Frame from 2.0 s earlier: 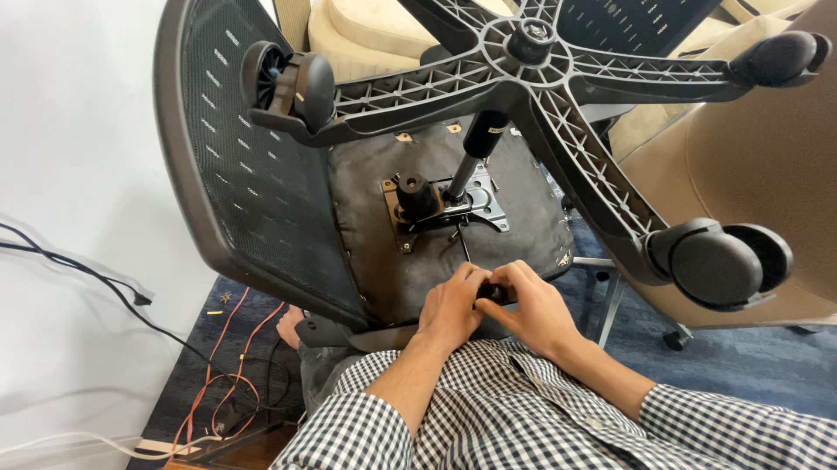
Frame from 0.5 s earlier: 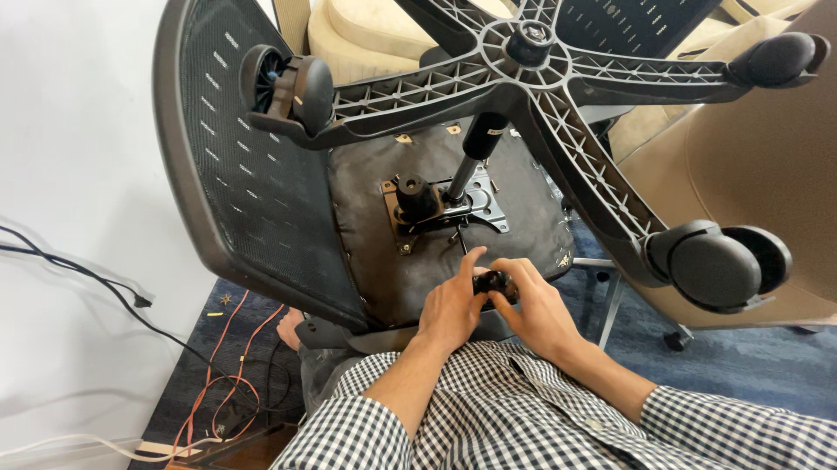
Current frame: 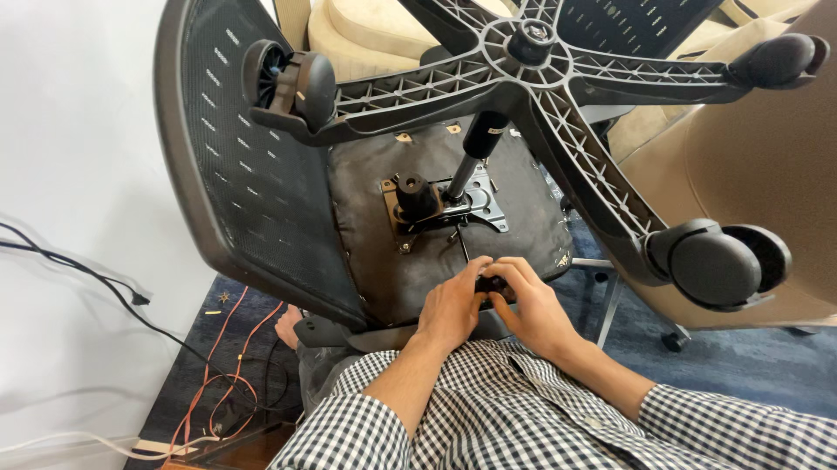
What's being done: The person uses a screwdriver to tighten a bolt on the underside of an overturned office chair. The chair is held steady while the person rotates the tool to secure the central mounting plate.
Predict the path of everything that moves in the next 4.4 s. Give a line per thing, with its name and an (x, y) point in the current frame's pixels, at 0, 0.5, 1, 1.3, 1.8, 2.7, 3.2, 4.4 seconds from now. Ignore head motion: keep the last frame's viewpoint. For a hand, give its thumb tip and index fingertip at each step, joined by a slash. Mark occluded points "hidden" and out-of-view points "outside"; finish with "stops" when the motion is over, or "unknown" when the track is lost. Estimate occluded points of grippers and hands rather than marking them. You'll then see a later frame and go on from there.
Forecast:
left hand: (480, 299)/(486, 261) (484, 299)/(486, 266) (480, 309)/(486, 276) (484, 301)/(486, 262) (484, 304)/(487, 273) stops

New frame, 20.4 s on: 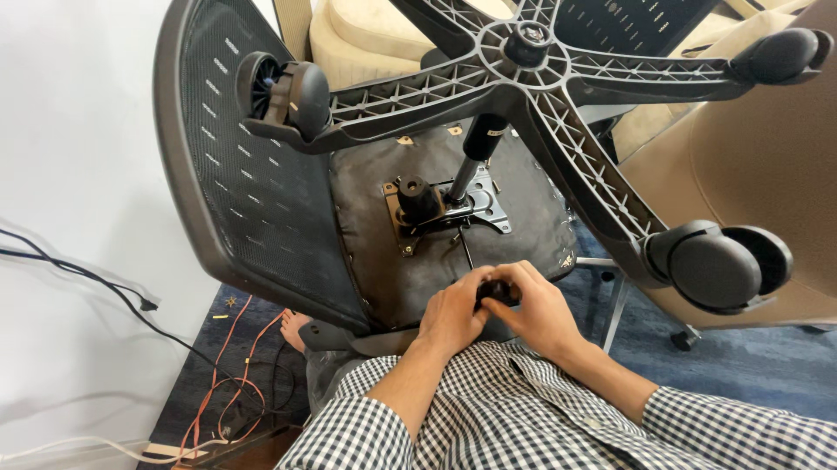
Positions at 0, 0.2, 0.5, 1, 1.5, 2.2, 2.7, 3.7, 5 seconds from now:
left hand: (484, 311)/(488, 273) (484, 308)/(490, 276) (483, 309)/(488, 279) (482, 311)/(488, 280) (482, 303)/(489, 268) (481, 314)/(488, 291) (477, 312)/(483, 280) (476, 310)/(484, 275) (484, 309)/(494, 278)

